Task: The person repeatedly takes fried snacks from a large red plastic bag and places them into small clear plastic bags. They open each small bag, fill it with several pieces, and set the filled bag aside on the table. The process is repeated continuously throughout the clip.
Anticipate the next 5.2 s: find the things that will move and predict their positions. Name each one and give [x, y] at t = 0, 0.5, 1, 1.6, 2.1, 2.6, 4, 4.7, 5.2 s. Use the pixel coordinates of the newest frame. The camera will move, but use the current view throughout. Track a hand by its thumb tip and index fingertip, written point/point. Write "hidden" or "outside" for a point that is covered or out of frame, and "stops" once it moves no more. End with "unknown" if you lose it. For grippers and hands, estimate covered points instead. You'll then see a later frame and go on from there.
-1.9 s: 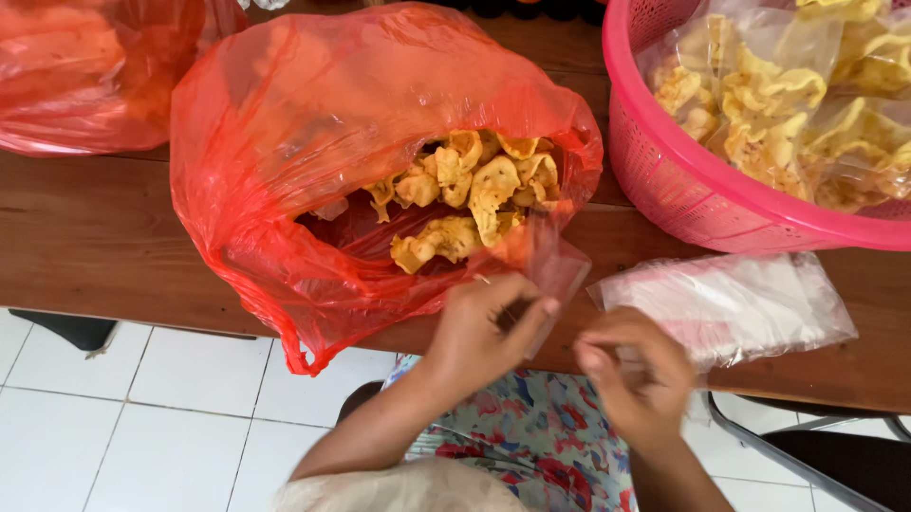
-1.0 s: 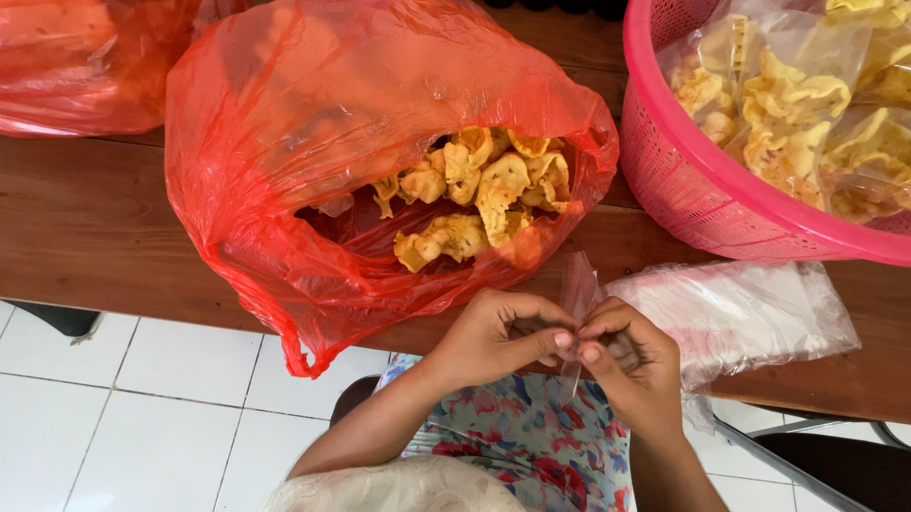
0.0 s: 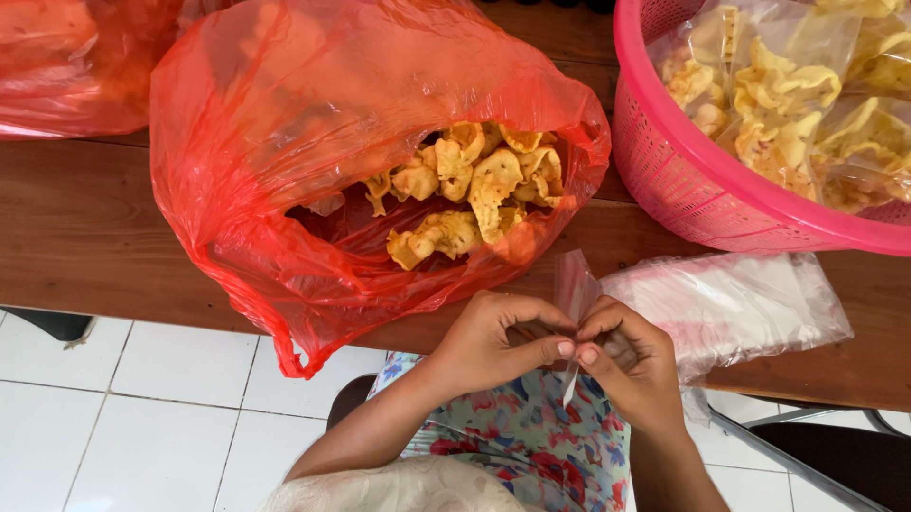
small clear plastic bag: [574, 316] [574, 316] [576, 315] [577, 313] [579, 316] [573, 314] [572, 307] [517, 360] [506, 367]
left hand: [567, 345]/[571, 335] [568, 342]/[573, 336] [565, 339]/[576, 334] [578, 353]/[574, 342] [577, 351]/[574, 337] [551, 329]/[536, 330] [574, 287]/[574, 281] [489, 381]/[547, 309] [469, 395]/[519, 342]
right hand: [582, 348]/[582, 342] [584, 344]/[581, 341] [584, 354]/[581, 344] [585, 353]/[589, 351] [588, 355]/[590, 352] [594, 337]/[602, 341] [570, 362]/[593, 333] [559, 395]/[548, 387] [503, 316]/[488, 303]

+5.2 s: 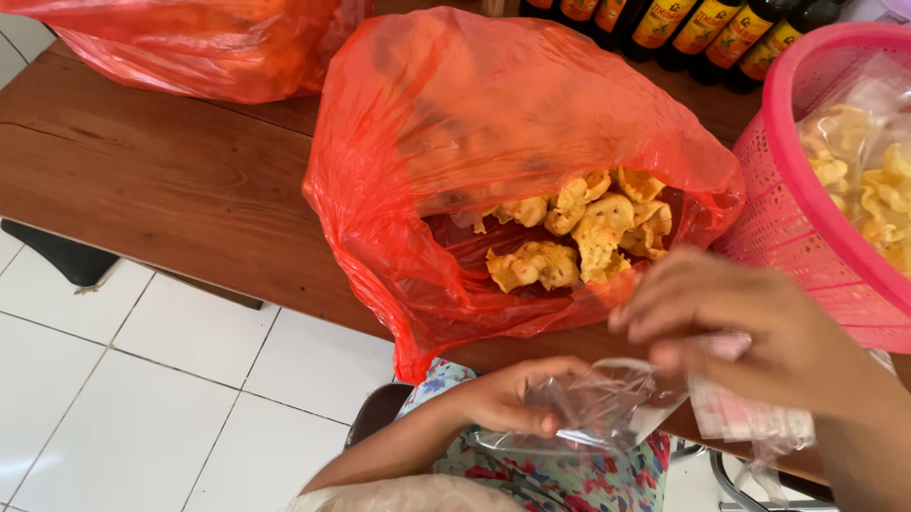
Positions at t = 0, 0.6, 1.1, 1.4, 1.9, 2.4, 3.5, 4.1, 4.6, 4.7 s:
small clear plastic bag: [591, 410] [542, 394] [559, 389] [544, 388] [528, 389] [544, 391] [565, 380] [557, 361] [566, 393] [560, 390]
long yellow fried cracker: [534, 266] [578, 234] [646, 286] [638, 288] [585, 351] [562, 379] [568, 368] [536, 381] [534, 403] [529, 403]
left hand: [556, 432]/[601, 386] [483, 411]/[555, 386] [492, 382]/[578, 375] [490, 370]/[581, 373] [500, 353]/[583, 356] [507, 339]/[591, 350] [551, 321]/[551, 320] [563, 329]/[570, 292] [527, 430]/[573, 368] [520, 431]/[566, 367]
right hand: [653, 366]/[639, 350] [604, 208]/[590, 175] [708, 276]/[707, 232] [695, 289]/[703, 234] [640, 346]/[613, 291] [619, 344]/[607, 337] [611, 345]/[599, 326] [598, 365]/[569, 345] [606, 437]/[605, 420] [609, 462]/[611, 433]

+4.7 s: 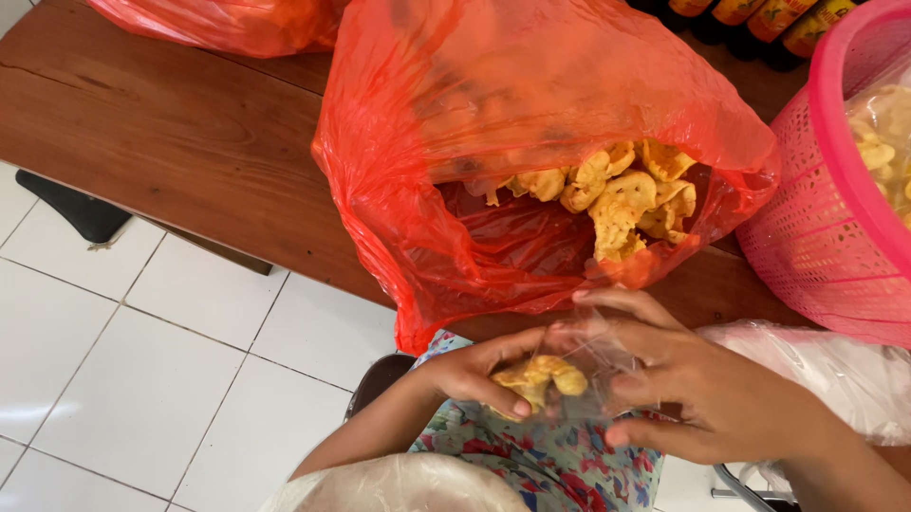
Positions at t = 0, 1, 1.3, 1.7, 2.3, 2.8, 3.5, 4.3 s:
small clear plastic bag: [567, 373] [454, 301] [483, 312] [468, 300] [477, 301] [491, 310] [499, 314] [480, 320]
long yellow fried cracker: [534, 384] [445, 333] [468, 346] [458, 331] [468, 335] [479, 343] [488, 345] [474, 354]
left hand: [522, 411]/[572, 350] [402, 338]/[460, 291] [432, 345]/[498, 292] [418, 319]/[476, 275] [434, 314]/[476, 272] [447, 309]/[493, 282] [455, 307]/[505, 286] [481, 348]/[501, 288]
right hand: [615, 447]/[619, 418] [536, 73]/[496, 55] [474, 66]/[465, 37] [563, 52]/[559, 34] [630, 142]/[625, 130] [657, 202]/[657, 170] [679, 196]/[679, 174] [652, 163]/[649, 134]

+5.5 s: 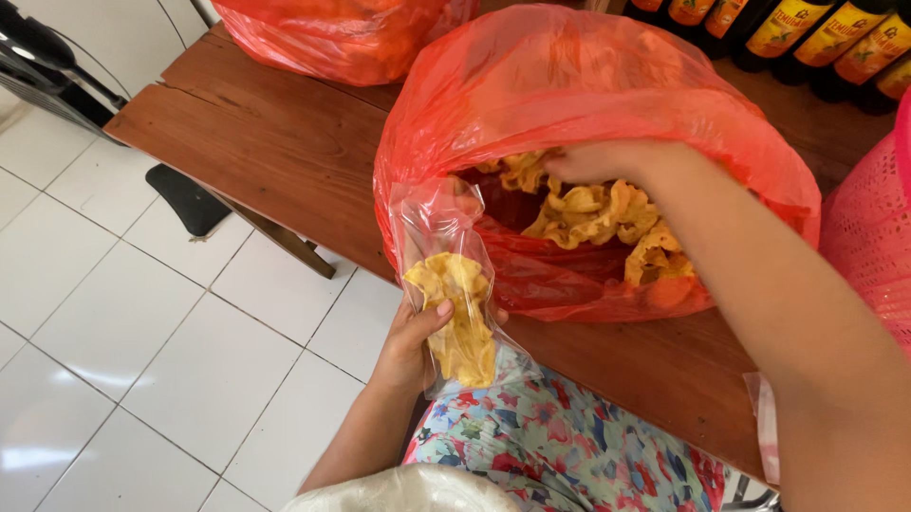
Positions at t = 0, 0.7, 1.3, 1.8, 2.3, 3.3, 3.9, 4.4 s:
small clear plastic bag: [448, 284] [430, 285] [461, 262] [445, 266] [452, 265] [477, 256] [506, 274] [501, 275]
long yellow fried cracker: [455, 317] [435, 318] [469, 292] [450, 297] [458, 295] [478, 287] [503, 304] [498, 304]
left hand: [449, 305]/[468, 263] [427, 309]/[416, 229] [461, 284]/[463, 235] [445, 289]/[453, 245] [453, 287]/[461, 236] [480, 281]/[475, 206] [492, 270]/[519, 254] [491, 279]/[510, 246]
right hand: [551, 168]/[543, 158] [572, 132]/[566, 126] [472, 214]/[466, 195] [528, 158]/[509, 138] [515, 170]/[510, 154] [631, 186]/[651, 179] [613, 219]/[587, 206] [602, 195]/[589, 159]

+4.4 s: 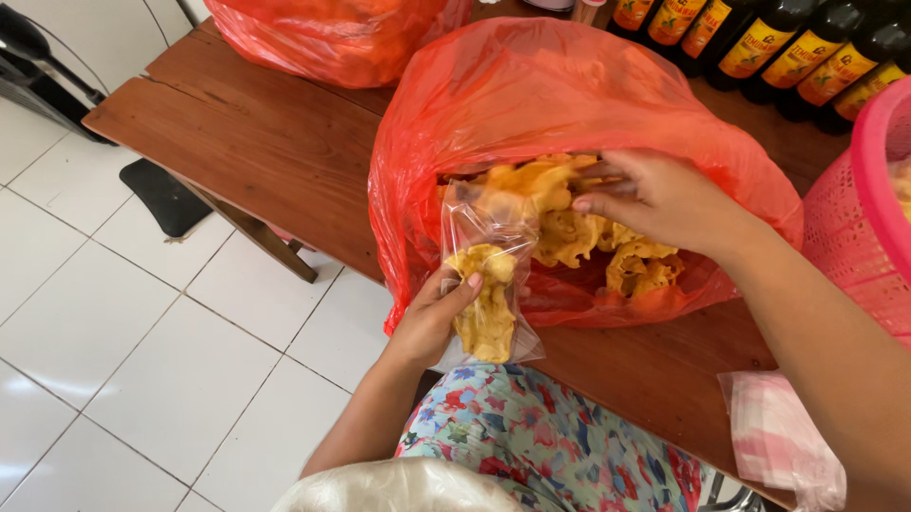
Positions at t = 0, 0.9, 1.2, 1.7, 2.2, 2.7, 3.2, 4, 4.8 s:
small clear plastic bag: [487, 273] [564, 327] [583, 350] [594, 349] [590, 343] [590, 351] [580, 353] [571, 371] [466, 318]
long yellow fried cracker: [484, 302] [536, 352] [546, 374] [558, 385] [553, 373] [555, 384] [558, 390] [537, 405] [467, 371]
round yellow fried cracker: hidden [650, 245] [641, 314] [620, 325] [616, 319] [605, 339] [583, 357] [564, 376] [457, 336]
left hand: [478, 276]/[496, 245] [542, 332]/[559, 288] [563, 346]/[587, 308] [570, 338]/[595, 313] [555, 324]/[582, 299] [555, 330]/[587, 305] [550, 317]/[583, 305] [551, 389]/[571, 324] [466, 374]/[467, 293]
right hand: [587, 196]/[574, 162] [683, 229]/[665, 211] [647, 290]/[620, 272] [615, 290]/[617, 274] [631, 296]/[606, 283] [643, 330]/[626, 323] [624, 348]/[584, 336] [610, 427]/[614, 413] [565, 116]/[550, 89]

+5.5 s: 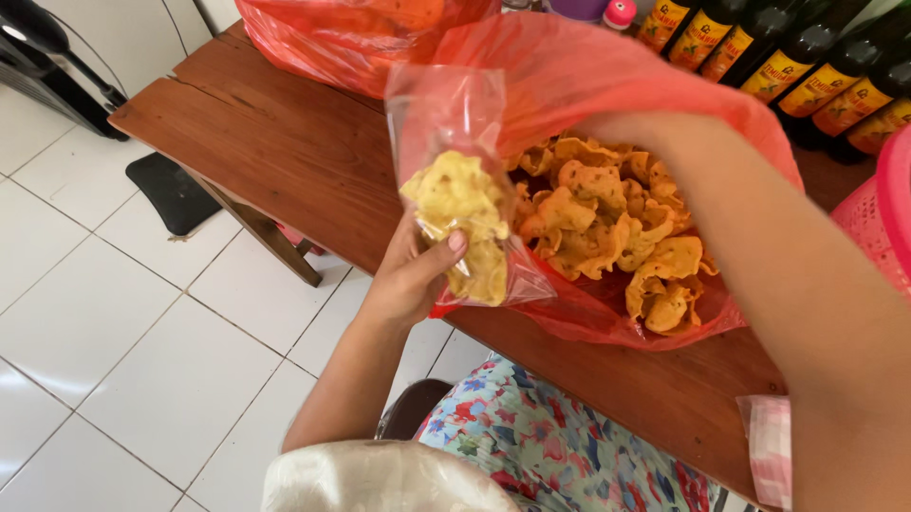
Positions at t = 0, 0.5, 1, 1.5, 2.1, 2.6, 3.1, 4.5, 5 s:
small clear plastic bag: [458, 188] [433, 177] [465, 161] [481, 169] [502, 165] [502, 197] [569, 289] [725, 393] [758, 401]
long yellow fried cracker: [478, 267] [456, 270] [473, 262] [487, 265] [498, 257] [497, 272] [526, 349] hidden [681, 429]
round yellow fried cracker: [454, 195] [430, 189] [457, 171] [472, 178] [490, 171] [493, 206] [546, 307] [705, 389] [743, 404]
small yellow fried cracker: hidden hidden hidden hidden [585, 175] [595, 209] [705, 303] [785, 403] [821, 371]
left hand: [463, 238]/[457, 172] [438, 237]/[442, 162] [461, 227]/[466, 148] [476, 230]/[477, 152] [495, 221]/[494, 149] [500, 246]/[486, 152] [542, 345]/[561, 272] [664, 362]/[718, 336] [721, 424]/[752, 367]
right hand: [589, 88]/[584, 59] [524, 120]/[517, 90] [513, 100]/[509, 67] [488, 111]/[484, 75] [592, 159]/[597, 135] [613, 191]/[613, 199] [731, 314]/[719, 296] [827, 423]/[798, 383] [882, 399]/[849, 354]

